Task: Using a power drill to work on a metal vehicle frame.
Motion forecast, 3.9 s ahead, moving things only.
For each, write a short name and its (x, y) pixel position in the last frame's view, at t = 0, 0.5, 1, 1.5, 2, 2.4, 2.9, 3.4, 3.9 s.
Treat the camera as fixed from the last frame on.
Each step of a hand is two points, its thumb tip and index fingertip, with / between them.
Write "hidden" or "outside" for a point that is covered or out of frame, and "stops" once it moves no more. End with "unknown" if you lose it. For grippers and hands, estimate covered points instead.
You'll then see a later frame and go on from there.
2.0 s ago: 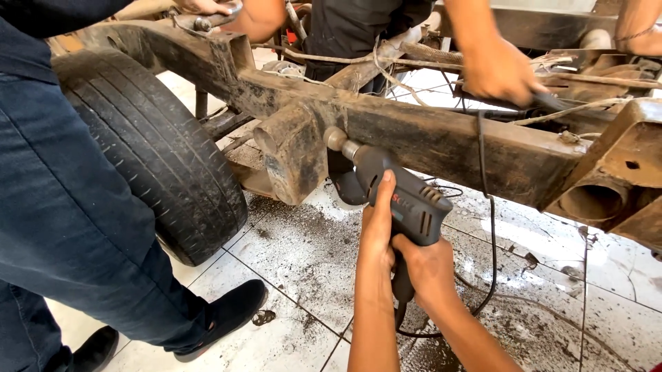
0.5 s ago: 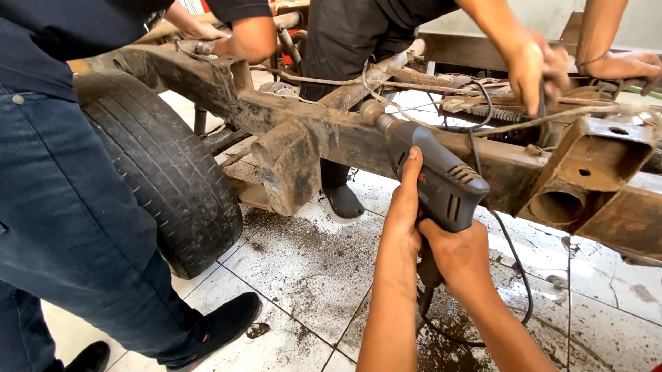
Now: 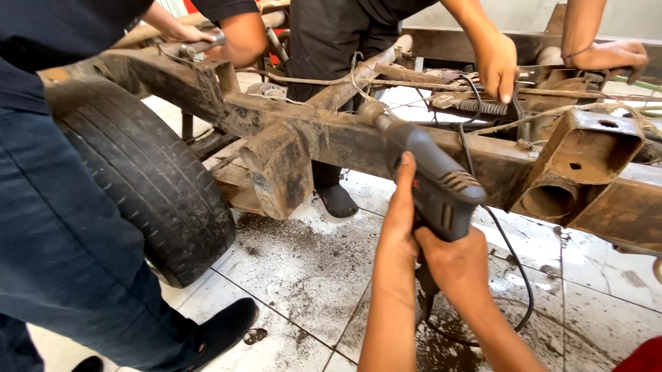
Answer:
dark gray corded power drill: (429, 176) (430, 172) (425, 172) (464, 190) (444, 180) (405, 164) (419, 174) (372, 205) (504, 193)
left hand: (404, 158)/(429, 165) (404, 157)/(430, 164) (400, 157)/(427, 164) (438, 175)/(464, 181) (422, 163)/(446, 174) (379, 151)/(411, 155) (395, 158)/(420, 165) (350, 193)/(376, 194) (431, 184)/(418, 184)
right hand: (423, 233)/(425, 235) (426, 228)/(428, 228) (419, 229)/(421, 230) (452, 253)/(459, 256) (439, 238)/(444, 240) (402, 219)/(404, 219) (412, 227)/(414, 229) (376, 258)/(377, 256) (470, 268)/(479, 241)

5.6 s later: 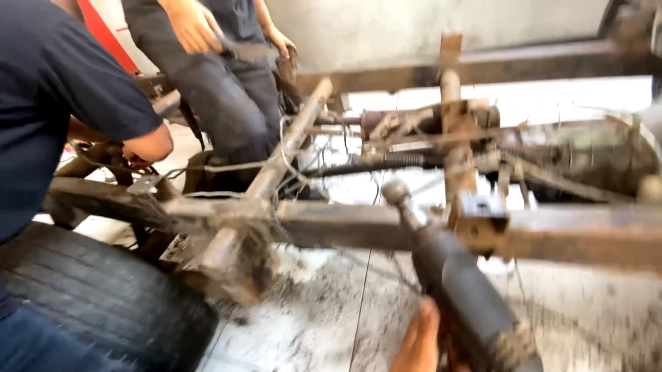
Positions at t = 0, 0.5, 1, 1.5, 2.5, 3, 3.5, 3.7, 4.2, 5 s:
dark gray corded power drill: (465, 295) (457, 313) (447, 327) (444, 319) (446, 313) (439, 309) (438, 308) (439, 311) (435, 313) (392, 300)
left hand: (428, 317)/(437, 312) (445, 335)/(476, 330) (433, 328)/(465, 318) (431, 327)/(464, 323) (432, 324)/(463, 319) (425, 319)/(456, 314) (422, 319)/(452, 311) (423, 323)/(454, 313) (418, 326)/(449, 315) (377, 305)/(406, 296)
right hand: outside/(471, 348) outside/(471, 362) outside/(495, 352) outside/(475, 350) (430, 366)/(468, 352) (426, 359)/(463, 346) (424, 357)/(460, 344) (424, 361)/(461, 347) (423, 362)/(458, 351) (388, 352)/(423, 326)

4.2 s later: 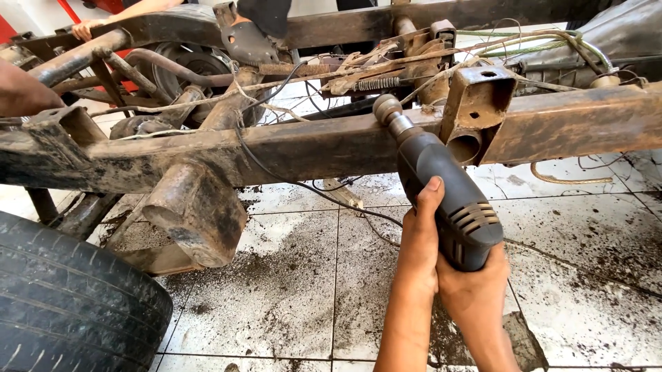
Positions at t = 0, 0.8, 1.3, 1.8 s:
dark gray corded power drill: (443, 188) (398, 185) (354, 179) (331, 178)
left hand: (435, 185)/(455, 190) (387, 181)/(410, 184) (343, 175)/(368, 175) (317, 175)/(343, 177)
right hand: (435, 245)/(467, 228) (399, 242)/(431, 208) (363, 235)/(398, 185) (342, 233)/(376, 183)

